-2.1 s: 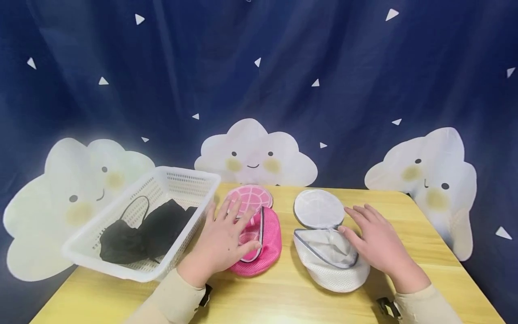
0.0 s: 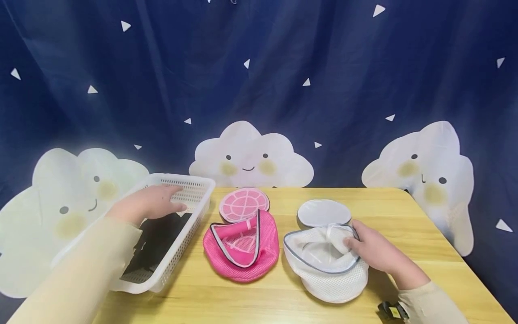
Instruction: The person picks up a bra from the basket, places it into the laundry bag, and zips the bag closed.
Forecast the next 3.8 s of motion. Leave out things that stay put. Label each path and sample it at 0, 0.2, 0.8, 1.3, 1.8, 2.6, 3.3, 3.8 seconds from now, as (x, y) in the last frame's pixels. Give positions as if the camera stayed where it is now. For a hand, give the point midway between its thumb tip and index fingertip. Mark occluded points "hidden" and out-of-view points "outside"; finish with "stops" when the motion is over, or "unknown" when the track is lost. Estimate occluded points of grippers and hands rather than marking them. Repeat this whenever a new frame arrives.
black scalloped-edge bra: (162, 236) (162, 236) (167, 239) (166, 237) (170, 224) (178, 186) (168, 191) (180, 159)
black bra with thin straps: (134, 268) (134, 268) hidden hidden hidden (172, 222) (173, 221) (173, 212)
left hand: (182, 199) (177, 202) (176, 225) (164, 230) (162, 215) (167, 169) (154, 169) (154, 143)

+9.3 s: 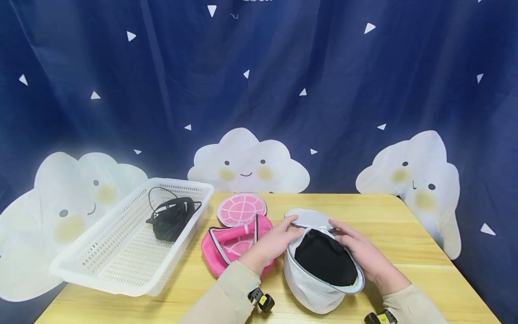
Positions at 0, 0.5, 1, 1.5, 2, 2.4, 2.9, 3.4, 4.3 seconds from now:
white mesh laundry bag: (322, 265) (316, 268) (317, 269) (317, 269) (318, 266) (317, 268) (316, 277) (317, 283) (314, 282)
left hand: (301, 224) (291, 215) (296, 214) (299, 221) (299, 227) (296, 226) (310, 239) (314, 246) (312, 245)
right hand: (333, 229) (331, 225) (337, 224) (335, 226) (333, 227) (333, 229) (327, 234) (324, 241) (324, 243)

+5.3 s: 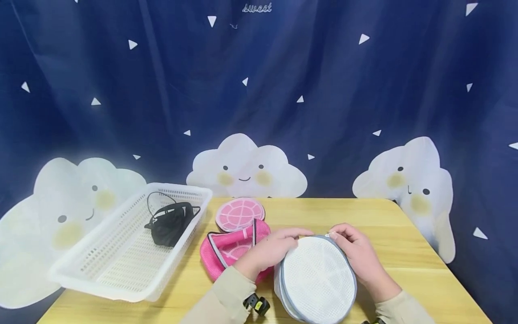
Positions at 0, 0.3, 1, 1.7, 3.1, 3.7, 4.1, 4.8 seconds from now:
left hand: (306, 238) (309, 249) (308, 249) (299, 237) (306, 237) (313, 250) (307, 249) (303, 244)
right hand: (330, 234) (326, 238) (322, 244) (327, 238) (333, 232) (324, 240) stops

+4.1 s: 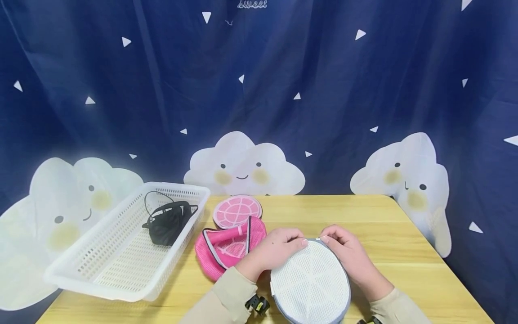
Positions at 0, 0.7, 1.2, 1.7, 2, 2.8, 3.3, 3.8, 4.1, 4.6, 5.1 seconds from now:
white mesh laundry bag: (311, 281) (308, 277) (305, 271) (302, 260) (302, 258) (301, 254) (298, 249) (304, 246) (308, 248) (313, 267) (310, 278)
left hand: (305, 246) (301, 241) (297, 235) (288, 227) (288, 224) (283, 220) (276, 217) (280, 215) (288, 217) (298, 231) (303, 246)
right hand: (321, 239) (323, 236) (325, 234) (328, 233) (328, 231) (330, 231) (332, 230) (338, 227) (340, 225) (336, 228) (325, 235)

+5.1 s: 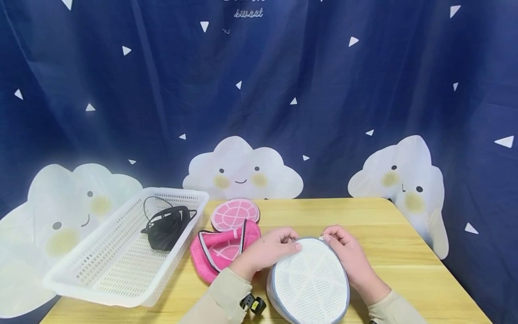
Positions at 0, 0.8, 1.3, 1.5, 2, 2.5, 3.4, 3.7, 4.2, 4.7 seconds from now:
white mesh laundry bag: (308, 280) (307, 282) (304, 276) (303, 271) (300, 261) (299, 253) (305, 257) (306, 264) (308, 284) (304, 287)
left hand: (301, 248) (300, 247) (294, 239) (291, 236) (285, 227) (278, 221) (289, 227) (295, 232) (299, 253) (307, 254)
right hand: (322, 237) (320, 240) (325, 237) (326, 236) (329, 234) (332, 234) (335, 229) (331, 231) (321, 239) (315, 245)

